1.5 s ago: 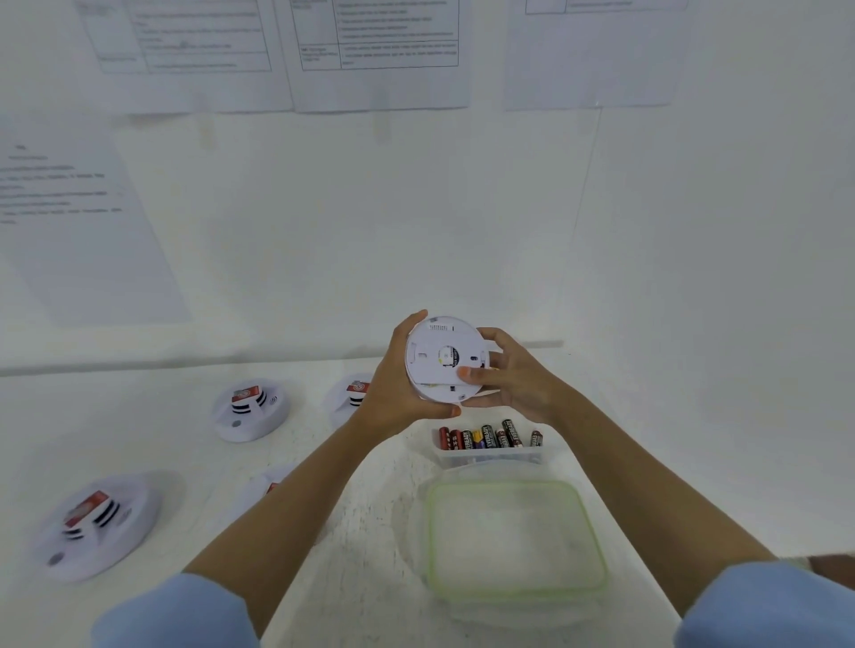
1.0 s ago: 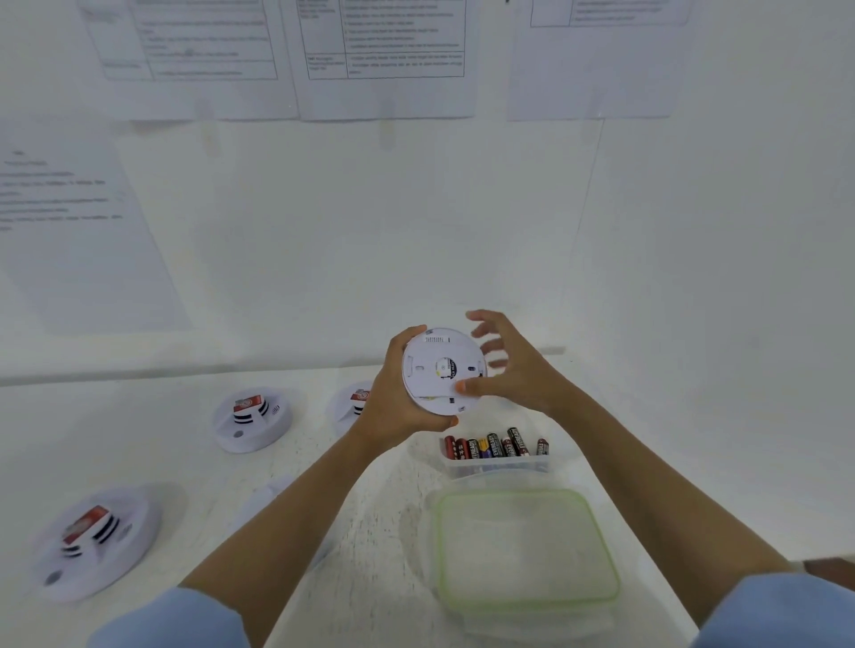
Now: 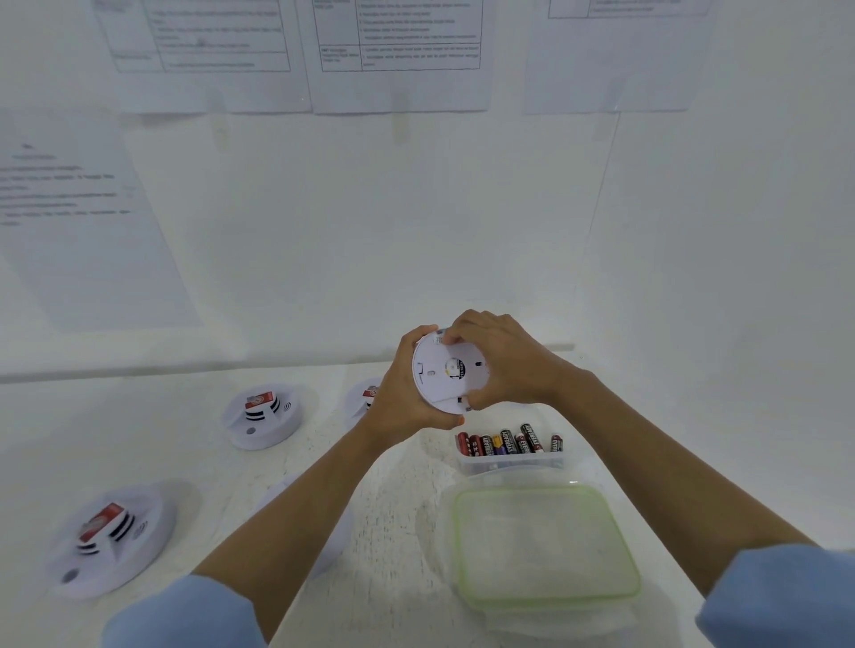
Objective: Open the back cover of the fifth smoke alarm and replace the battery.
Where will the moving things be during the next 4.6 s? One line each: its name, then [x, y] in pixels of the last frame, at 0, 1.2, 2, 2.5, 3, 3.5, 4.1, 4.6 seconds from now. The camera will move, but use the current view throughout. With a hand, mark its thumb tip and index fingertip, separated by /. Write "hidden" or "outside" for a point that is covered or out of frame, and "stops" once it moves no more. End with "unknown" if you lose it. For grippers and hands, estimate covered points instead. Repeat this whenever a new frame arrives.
white round smoke alarm: [449, 371] [452, 369] [453, 407] [438, 440] [455, 463] [448, 407] [443, 382] [452, 381]
white alarm back cover plate: [454, 369] [457, 365] [471, 402] [526, 514] [533, 545] stops
left hand: [465, 421]/[441, 339] [470, 419]/[446, 333] [473, 463]/[443, 366] [461, 516]/[423, 395] [479, 548]/[435, 417] [463, 478]/[435, 360] [456, 441]/[436, 349] [470, 433]/[446, 349]
right hand: [459, 401]/[444, 343] [463, 400]/[448, 336] [471, 447]/[462, 372] [552, 563]/[516, 484] [518, 481]/[514, 458] [468, 430]/[455, 383] [461, 391]/[461, 375] [474, 390]/[474, 375]

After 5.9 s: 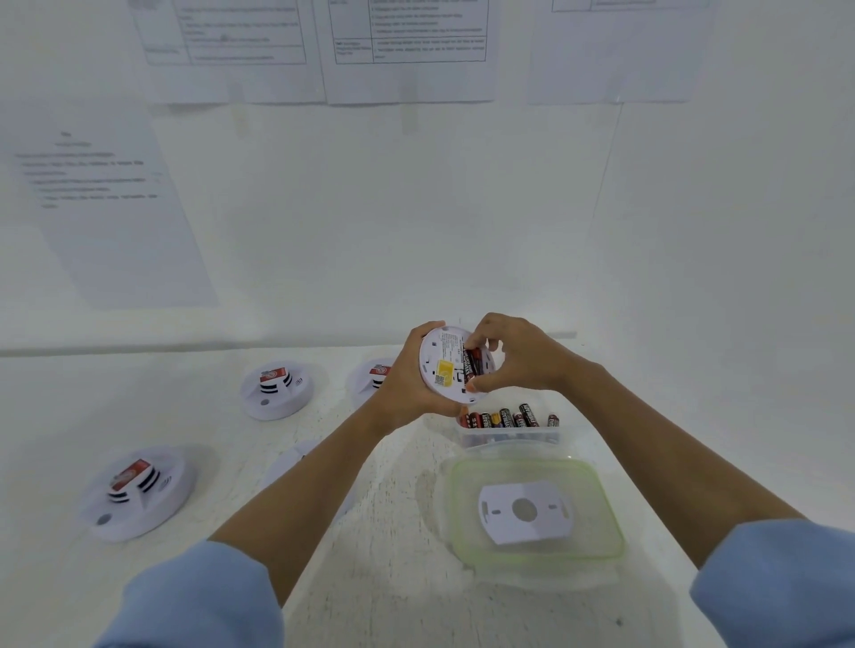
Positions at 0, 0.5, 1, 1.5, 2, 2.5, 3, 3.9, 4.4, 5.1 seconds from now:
white round smoke alarm: [456, 365] [454, 363] [442, 354] [441, 360] [450, 356] [449, 357] [450, 361] [448, 354] [442, 352] [438, 340]
black AA battery: [469, 363] [471, 364] [488, 351] [479, 411] hidden hidden hidden hidden hidden hidden
dark blue and red AA battery: [478, 361] [478, 361] [478, 361] [478, 361] [470, 354] [469, 353] [471, 356] [471, 348] [493, 349] [482, 418]
left hand: [459, 416]/[448, 334] [458, 412]/[446, 332] [451, 406]/[431, 323] [450, 410]/[433, 326] [456, 409]/[440, 324] [460, 408]/[437, 326] [457, 412]/[439, 329] [457, 406]/[438, 321] [452, 404]/[431, 320] [447, 391]/[427, 310]
right hand: [468, 385]/[466, 349] [471, 388]/[465, 351] [487, 379]/[487, 344] [477, 425]/[478, 405] [461, 357]/[471, 341] [456, 357]/[471, 342] [458, 355]/[472, 341] [462, 338]/[477, 335] [487, 338]/[501, 328] [516, 345]/[519, 334]

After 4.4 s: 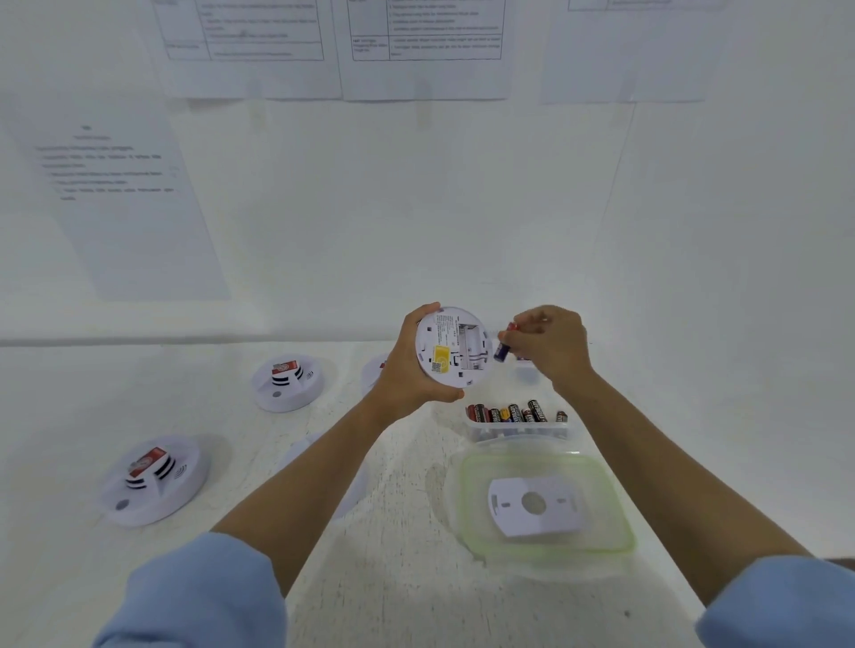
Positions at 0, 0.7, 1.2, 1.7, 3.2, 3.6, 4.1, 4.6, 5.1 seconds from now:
dark blue and red AA battery: [505, 345] [492, 413] stops
blue and yellow AA battery: [521, 356] [521, 356] [513, 336] [505, 316] [469, 339] [462, 332] stops
blue and yellow AA battery: [528, 357] [528, 357] [528, 357] [528, 357] [528, 357] [528, 357] [512, 332] [493, 304] [475, 328]
left hand: [463, 398]/[443, 315] [458, 385]/[439, 306] [459, 381]/[440, 306] [459, 382]/[437, 307] [470, 392]/[449, 310] [465, 387]/[442, 309] [464, 380]/[441, 310] stops
right hand: [499, 333]/[513, 324] [526, 342]/[528, 332] [529, 346]/[525, 348] [503, 325]/[501, 307] [470, 362]/[477, 340] [517, 336]/[513, 330] [531, 347]/[522, 342] [489, 306]/[495, 290] [471, 323]/[469, 299]

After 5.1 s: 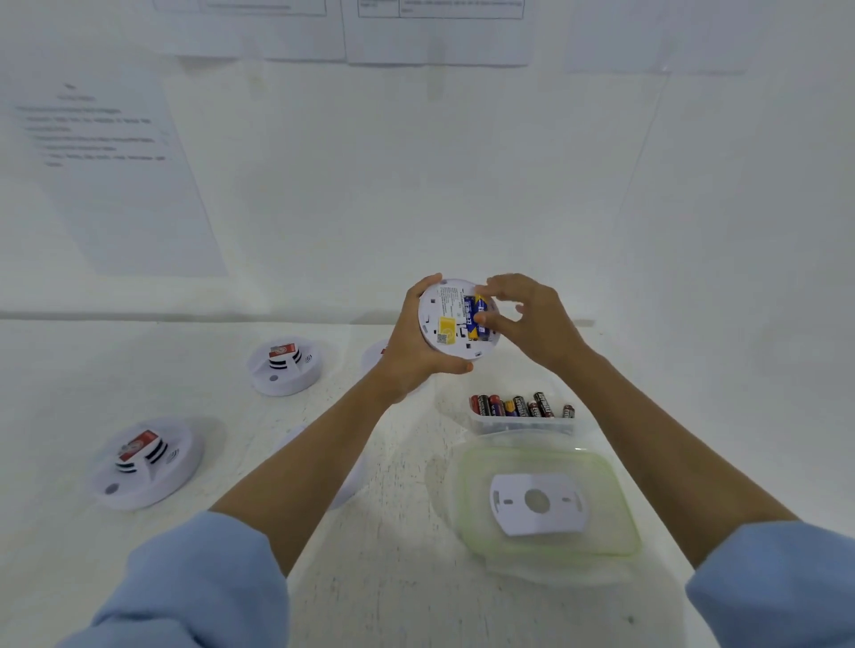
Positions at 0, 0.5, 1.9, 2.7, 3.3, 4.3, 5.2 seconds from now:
white round smoke alarm: [458, 319] [459, 327] [465, 389] [472, 429] [472, 389] [493, 353] [496, 360]
white alarm back cover plate: [537, 501] [537, 501] [537, 501] [536, 497] [490, 385] [497, 351] [499, 357]
blue and yellow AA battery: [482, 317] [482, 326] [491, 399] [491, 399] hidden hidden hidden
left hand: [468, 370]/[444, 289] [468, 381]/[445, 294] [464, 450]/[453, 350] [477, 502]/[456, 385] [490, 452]/[457, 345] [503, 410]/[489, 314] [509, 418]/[494, 321]
right hand: [479, 311]/[477, 286] [482, 326]/[479, 297] [532, 426]/[523, 386] [547, 534]/[522, 460] [490, 422]/[478, 351] [498, 382]/[478, 318] [504, 384]/[489, 330]

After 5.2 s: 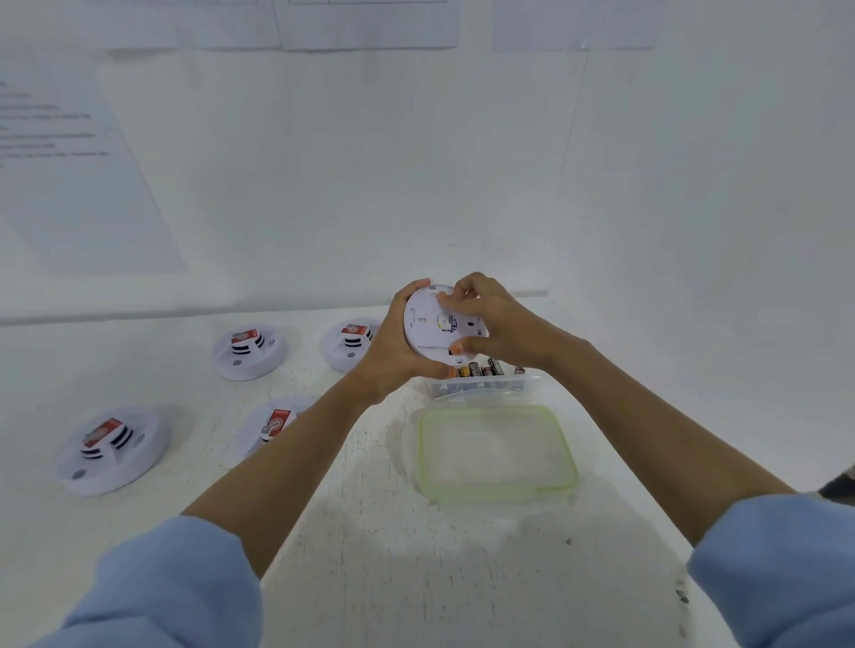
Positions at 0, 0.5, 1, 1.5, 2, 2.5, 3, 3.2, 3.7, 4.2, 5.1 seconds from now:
white round smoke alarm: [442, 325] [444, 323] [429, 310] [350, 322] [174, 332] [76, 346] [89, 352] [89, 353] [96, 353] [103, 354] [111, 356]
left hand: [456, 376]/[439, 289] [463, 375]/[433, 289] [460, 348]/[436, 262] [366, 354]/[344, 266] [155, 356]/[158, 305] [72, 369]/[78, 317] [80, 373]/[90, 325] [81, 372]/[91, 325] [84, 367]/[94, 326] [90, 374]/[104, 326] [97, 378]/[114, 330]
right hand: [451, 346]/[436, 299] [447, 343]/[438, 296] [424, 310]/[429, 272] [349, 330]/[363, 286] [172, 336]/[198, 296] [70, 341]/[66, 322] [71, 373]/[109, 350] [71, 379]/[98, 359] [86, 379]/[118, 334] [100, 375]/[113, 331] [108, 375]/[125, 333]

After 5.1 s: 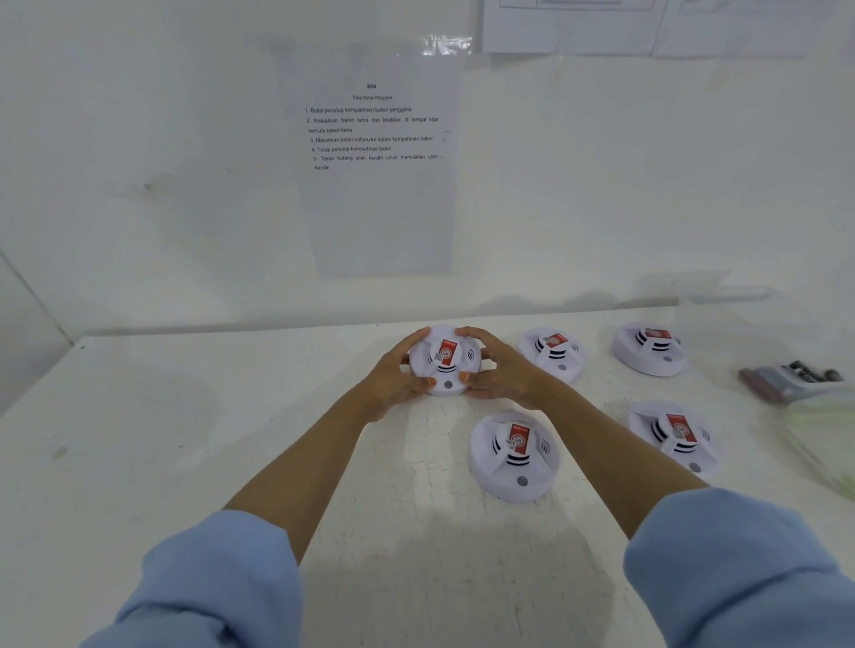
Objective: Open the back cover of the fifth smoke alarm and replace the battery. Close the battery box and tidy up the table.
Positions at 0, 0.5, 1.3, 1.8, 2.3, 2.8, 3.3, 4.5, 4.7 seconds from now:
white round smoke alarm: [445, 361] [445, 360] [445, 361] [444, 360] [444, 360] [444, 362] [443, 366] [469, 367] [469, 367]
left hand: [439, 383]/[434, 335] [439, 382]/[434, 335] [437, 384]/[433, 335] [437, 384]/[431, 336] [436, 386]/[433, 336] [436, 381]/[432, 338] [438, 364]/[429, 339] [641, 344]/[621, 323] [684, 351]/[660, 328]
right hand: [455, 380]/[452, 337] [457, 379]/[452, 337] [457, 379]/[453, 338] [457, 379]/[454, 338] [457, 381]/[455, 338] [459, 379]/[459, 338] [457, 361]/[458, 343] [665, 352]/[647, 335] [708, 358]/[687, 338]

